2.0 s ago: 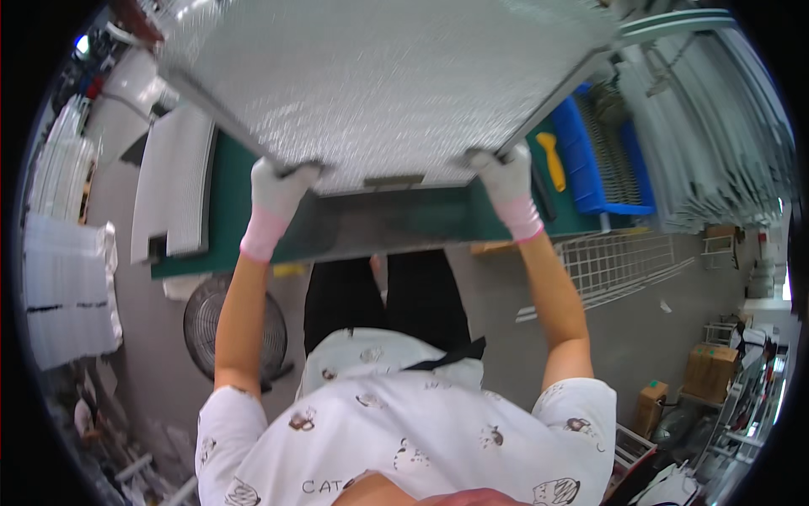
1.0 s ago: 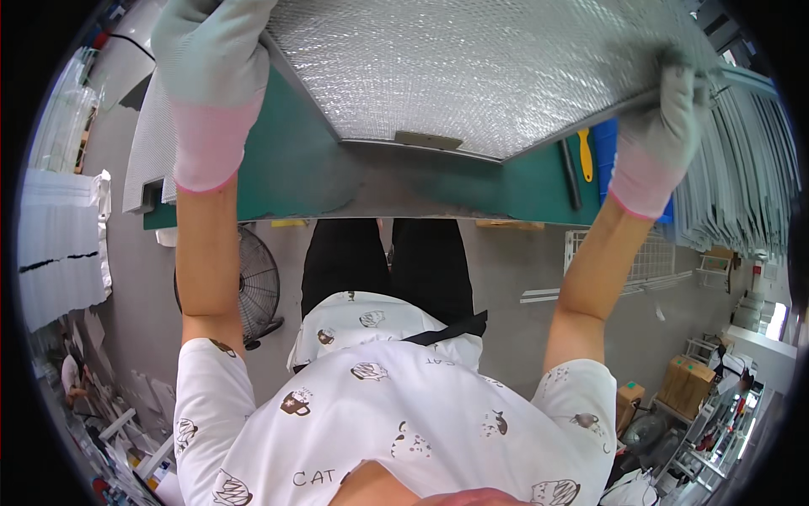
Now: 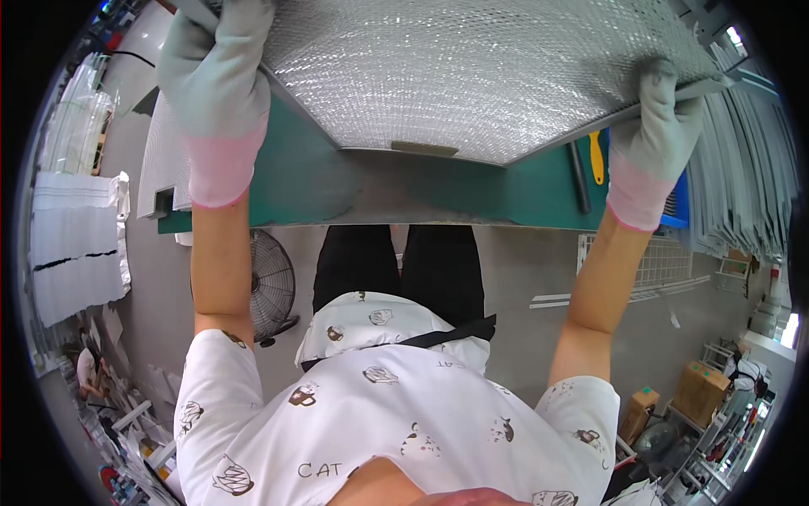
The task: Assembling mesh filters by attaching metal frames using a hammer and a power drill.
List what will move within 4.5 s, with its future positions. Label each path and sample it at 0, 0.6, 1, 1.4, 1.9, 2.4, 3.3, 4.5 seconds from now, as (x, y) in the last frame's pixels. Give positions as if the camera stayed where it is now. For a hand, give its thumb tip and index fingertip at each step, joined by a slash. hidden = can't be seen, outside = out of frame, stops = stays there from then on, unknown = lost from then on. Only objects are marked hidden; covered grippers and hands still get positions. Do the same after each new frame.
metal-framed mesh filter: (449, 61) (434, 56) (428, 62) (440, 42) (437, 46) (430, 55) (457, 50) (446, 47)
left hand: (222, 46)/outside (309, 99)/(311, 62) (328, 88)/(326, 41) outside (246, 23)/outside (120, 54)/(130, 7) (329, 50)/(286, 4) outside
right hand: (659, 73)/(655, 55) (650, 60)/(638, 37) (659, 79)/(656, 58) (661, 92)/(667, 71) (660, 87)/(660, 68) (676, 89)/(664, 71) (657, 120)/(668, 102) (645, 92)/(664, 81)

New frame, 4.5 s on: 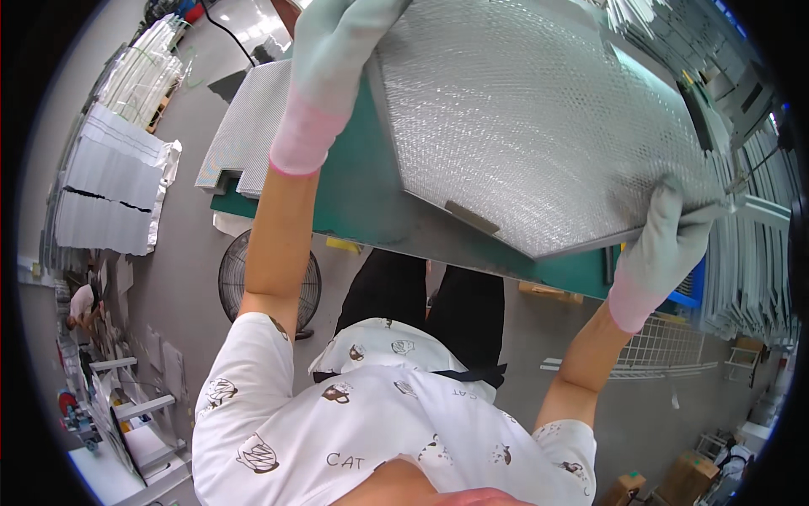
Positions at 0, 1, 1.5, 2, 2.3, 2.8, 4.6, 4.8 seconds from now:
metal-framed mesh filter: (525, 126) (512, 149) (524, 143) (448, 306) (505, 152) (519, 124) (509, 118) (501, 135)
left hand: outside/(392, 4) (290, 53)/(309, 39) (370, 51)/(372, 32) (291, 385)/(333, 353) (348, 77)/(355, 72) (428, 19)/(426, 26) (352, 53)/(353, 12) (293, 8)/outside
right hand: (666, 178)/(686, 169) (664, 148)/(659, 130) (667, 171)/(667, 160) (540, 386)/(567, 381) (673, 194)/(675, 188) (677, 131)/(671, 136) (674, 135)/(677, 123) (676, 161)/(684, 148)

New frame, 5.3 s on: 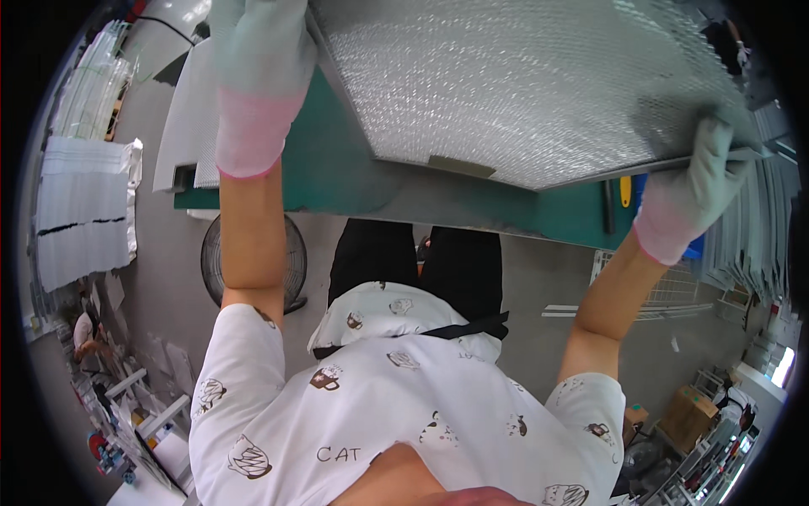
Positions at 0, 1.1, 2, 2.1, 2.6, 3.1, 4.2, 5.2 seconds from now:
metal-framed mesh filter: (506, 82) (508, 65) (442, 96) (438, 93) (437, 93) (434, 86) (361, 116) (352, 47)
black-handled mallet hammer: (608, 206) (608, 206) (608, 206) (608, 206) (608, 206) (608, 206) hidden (574, 132)
right hand: (681, 115)/(701, 99) (677, 60)/outside (558, 60)/(571, 14) (552, 63)/(581, 23) (563, 34)/(587, 12) outside unknown

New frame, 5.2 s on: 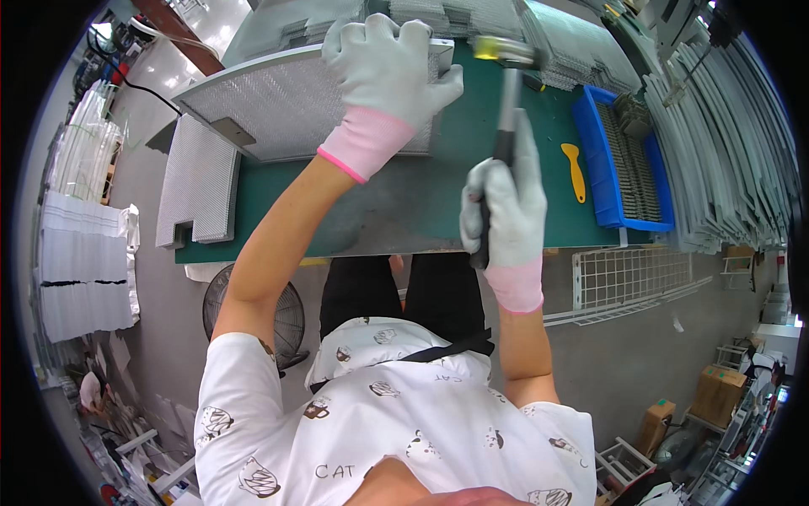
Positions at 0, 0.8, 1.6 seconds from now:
metal-framed mesh filter: (303, 108) (290, 116) (285, 117)
black-handled mallet hammer: (503, 139) (546, 72) (506, 82)
left hand: (444, 67)/(410, 46) (416, 91)/(387, 58) (417, 109)/(394, 76)
right hand: (490, 165)/(505, 125) (576, 115)/(576, 82) (582, 133)/(544, 84)

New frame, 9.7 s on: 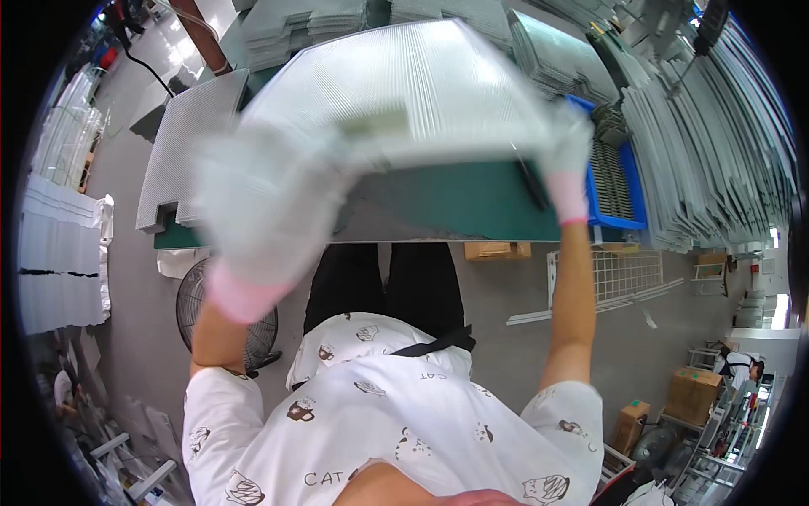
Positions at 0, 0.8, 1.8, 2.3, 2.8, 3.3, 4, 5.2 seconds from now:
metal-framed mesh filter: (398, 95) (376, 184) hidden hidden hidden hidden hidden hidden
black-handled mallet hammer: (528, 177) (503, 125) (519, 169) stops
notched fine mesh sheet: hidden hidden outside outside outside outside outside (368, 138)
notched textured mesh sheet: hidden hidden outside outside outside outside outside (379, 148)
left hand: (293, 175)/(296, 154) (297, 254)/(298, 258) (431, 180)/(441, 135) (313, 127)/(318, 115) (270, 26)/(237, 22) (278, 23)/(248, 9) outside (304, 196)/(308, 192)
right hand: (557, 126)/(576, 107) (508, 134)/(506, 123) (782, 230)/(776, 220) unknown

